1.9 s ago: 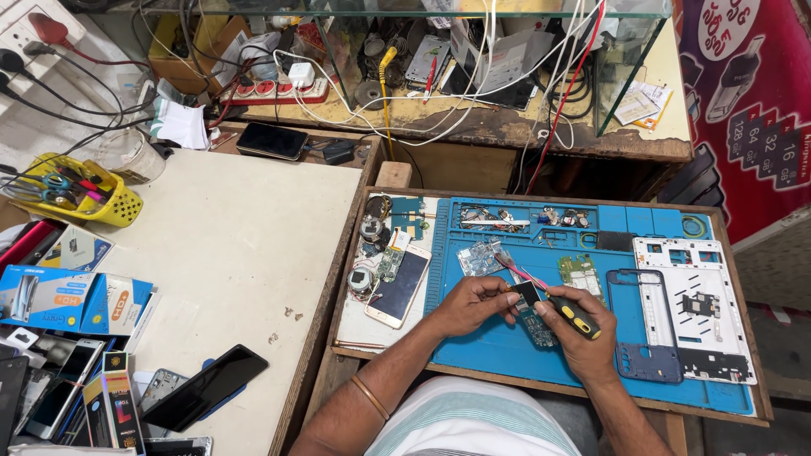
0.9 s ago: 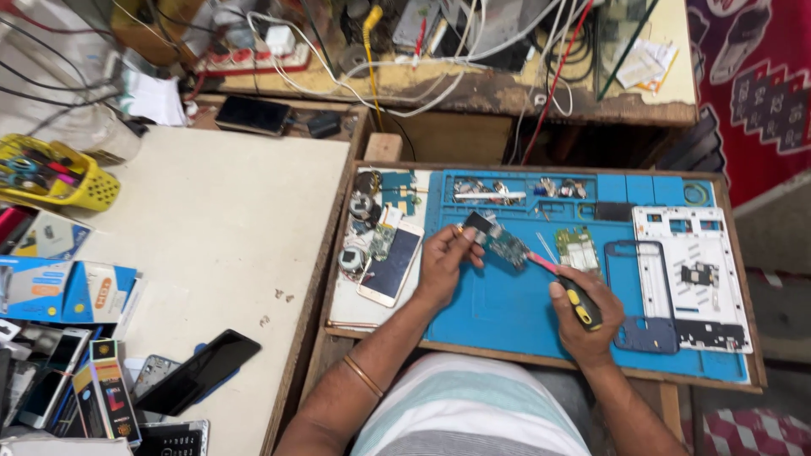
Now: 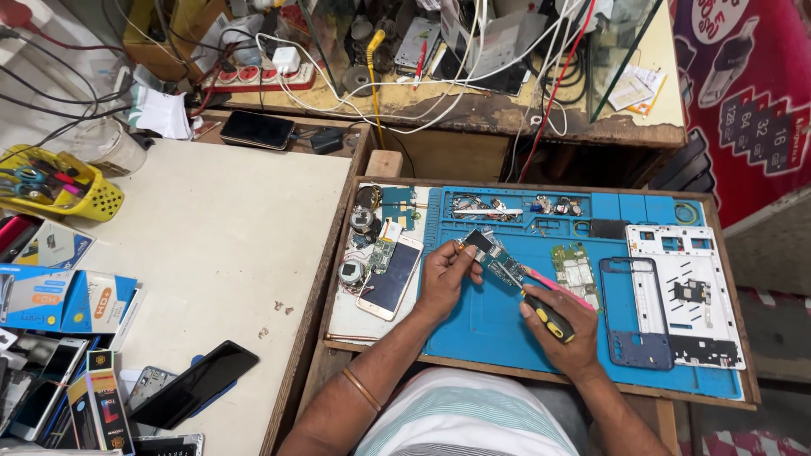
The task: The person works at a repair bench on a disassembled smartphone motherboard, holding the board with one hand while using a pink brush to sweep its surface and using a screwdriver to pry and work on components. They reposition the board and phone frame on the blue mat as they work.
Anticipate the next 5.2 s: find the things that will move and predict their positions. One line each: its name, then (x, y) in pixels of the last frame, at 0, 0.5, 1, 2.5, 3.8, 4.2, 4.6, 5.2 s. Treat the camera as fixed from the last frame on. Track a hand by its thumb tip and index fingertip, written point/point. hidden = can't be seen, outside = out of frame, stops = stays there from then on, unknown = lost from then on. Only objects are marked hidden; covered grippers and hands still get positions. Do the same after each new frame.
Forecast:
green circuit board with small black screen: (495, 258) (497, 261) (494, 259) (491, 255) (494, 257) (519, 292) (525, 303) (523, 302)
yellow and black screwdriver: (536, 308) (550, 309) (554, 309) (563, 313) (569, 303) (562, 294) stops
left hand: (472, 250)/(473, 262) (473, 250)/(476, 262) (472, 250)/(474, 261) (468, 247)/(470, 260) (470, 247)/(472, 260) (497, 276)/(499, 284) (505, 285)/(506, 294) (505, 285)/(505, 294)
right hand: (522, 310)/(526, 286) (536, 306)/(534, 290) (539, 306)/(537, 291) (547, 306)/(544, 294) (556, 298)/(554, 286) (544, 293)/(548, 272) (535, 300)/(540, 280) (535, 300)/(541, 279)

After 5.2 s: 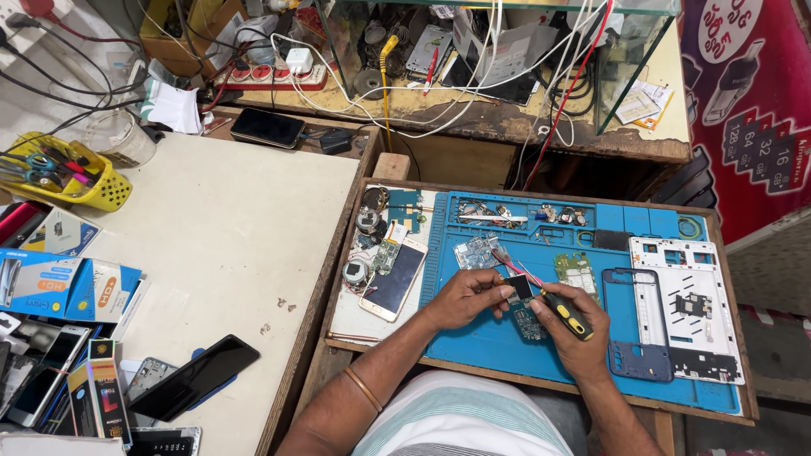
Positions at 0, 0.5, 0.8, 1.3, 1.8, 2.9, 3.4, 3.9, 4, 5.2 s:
left hand: (507, 292)/(506, 301) (508, 293)/(515, 296) (509, 293)/(516, 297) (506, 288)/(512, 294) stops

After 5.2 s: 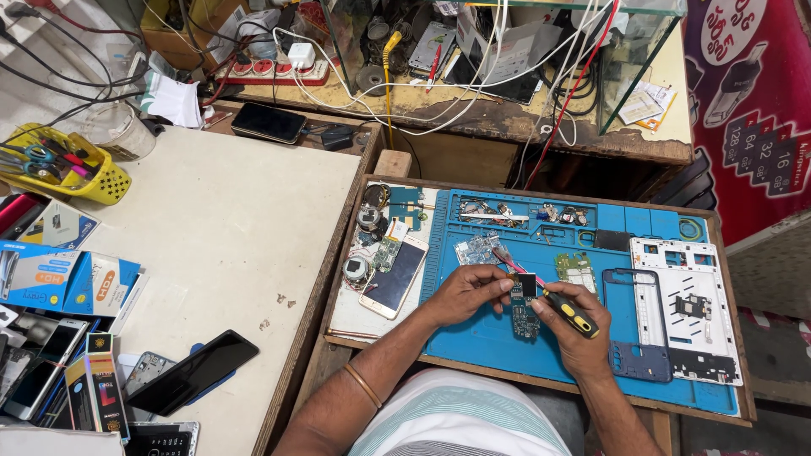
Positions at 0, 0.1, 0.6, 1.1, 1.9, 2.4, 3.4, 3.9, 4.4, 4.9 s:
green circuit board with small black screen: (523, 307) (523, 306) (524, 307) (527, 309) (509, 268) (513, 270) (510, 264) (508, 258) stops
yellow and black screwdriver: (564, 308) (564, 308) (564, 307) (564, 308) (573, 312) (542, 322) (547, 318) (547, 315) (554, 311) (550, 319)
left hand: (507, 285)/(514, 289) (506, 284)/(513, 290) (507, 287)/(514, 291) (509, 294)/(511, 300) (489, 268)/(489, 276) (496, 272)/(492, 281) (492, 265)/(491, 273) (490, 260)/(487, 271) stops
right hand: (539, 308)/(546, 288) (538, 308)/(545, 288) (539, 307)/(545, 289) (540, 308)/(547, 289) (555, 309)/(566, 291) (525, 320)/(532, 297) (529, 318)/(536, 295) (528, 315)/(534, 291) (535, 310)/(541, 289) (531, 315)/(537, 296)

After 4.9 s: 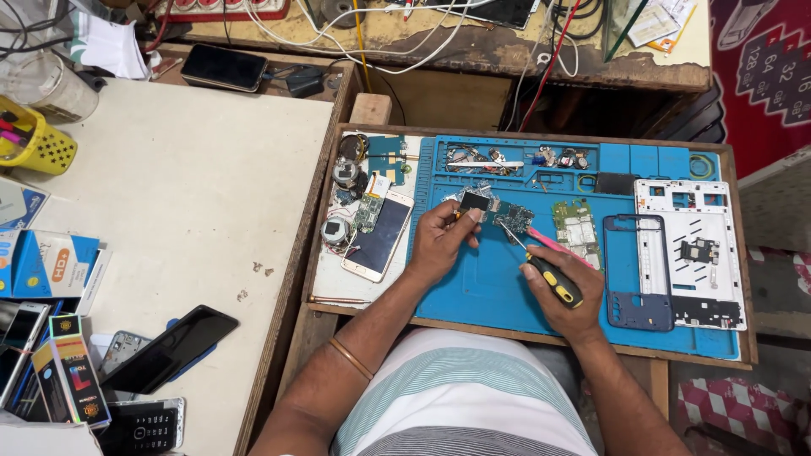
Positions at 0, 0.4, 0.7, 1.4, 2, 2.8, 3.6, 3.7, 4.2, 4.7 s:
green circuit board with small black screen: (497, 210) (497, 212) (492, 209) (512, 234) (513, 249) (511, 250) (511, 259) (510, 258) (514, 252) (514, 252)
yellow and black screwdriver: (546, 271) (560, 266) (565, 265) (554, 254) (537, 260) (536, 261) (544, 259) (544, 257) (555, 251) (553, 250)
left hand: (476, 214)/(478, 221) (474, 215)/(478, 221) (470, 213)/(472, 222) (491, 229)/(488, 236) (499, 248)/(491, 249) (494, 249)/(493, 233) (494, 235)/(495, 232) (493, 233)/(494, 230) (491, 227)/(498, 222) (491, 229)/(502, 216)
right hand: (525, 268)/(532, 248) (542, 263)/(542, 246) (548, 258)/(549, 240) (516, 263)/(545, 228) (508, 274)/(525, 235) (508, 277)/(523, 236) (516, 269)/(527, 235) (517, 268)/(528, 233) (528, 261)/(543, 230) (528, 261)/(544, 229)

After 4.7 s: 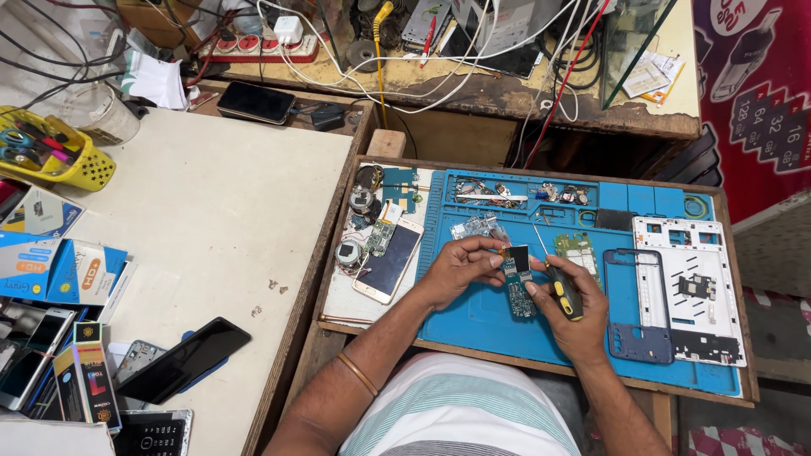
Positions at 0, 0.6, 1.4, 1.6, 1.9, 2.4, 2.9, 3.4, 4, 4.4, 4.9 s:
left hand: (496, 259)/(507, 247) (498, 261)/(503, 260) (507, 278)/(510, 273) (506, 276)/(509, 272) (504, 272)/(509, 267) stops

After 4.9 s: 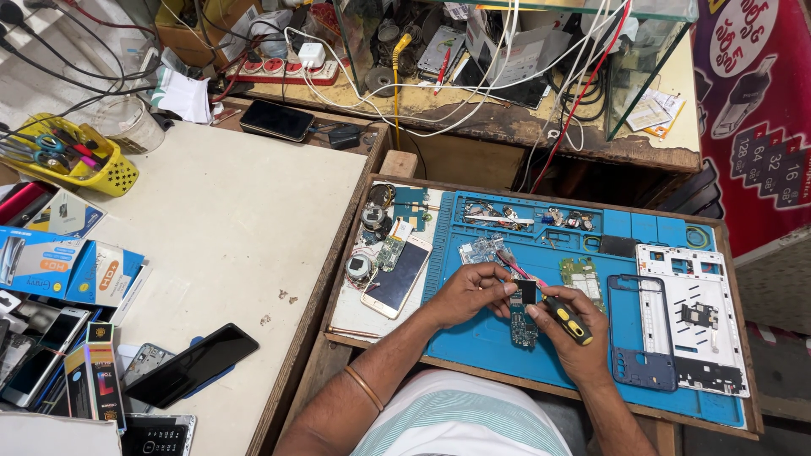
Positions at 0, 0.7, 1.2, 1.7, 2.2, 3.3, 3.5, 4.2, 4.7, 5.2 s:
green circuit board with small black screen: (523, 314) (522, 315) (524, 314) (522, 315) (523, 316) (527, 317) (526, 318) (527, 318) (519, 285) (515, 285)
yellow and black screwdriver: (560, 314) (560, 314) (560, 313) (560, 314) (560, 314) (561, 314) (561, 313) (561, 314) (587, 307) (554, 324)
left hand: (509, 288)/(513, 288) (509, 288)/(513, 288) (510, 289)/(513, 288) (511, 291)/(512, 292) (510, 290)/(519, 283) (513, 296)/(513, 297) (512, 298)/(519, 293) (514, 299)/(519, 295) (499, 273)/(501, 272) (495, 272)/(497, 272)
right hand: (533, 314)/(541, 294) (533, 315)/(541, 293) (534, 315)/(542, 294) (533, 314)/(541, 294) (534, 313)/(541, 294) (536, 313)/(542, 293) (536, 313)/(542, 293) (536, 312)/(542, 292) (567, 300)/(577, 286) (535, 319)/(542, 299)

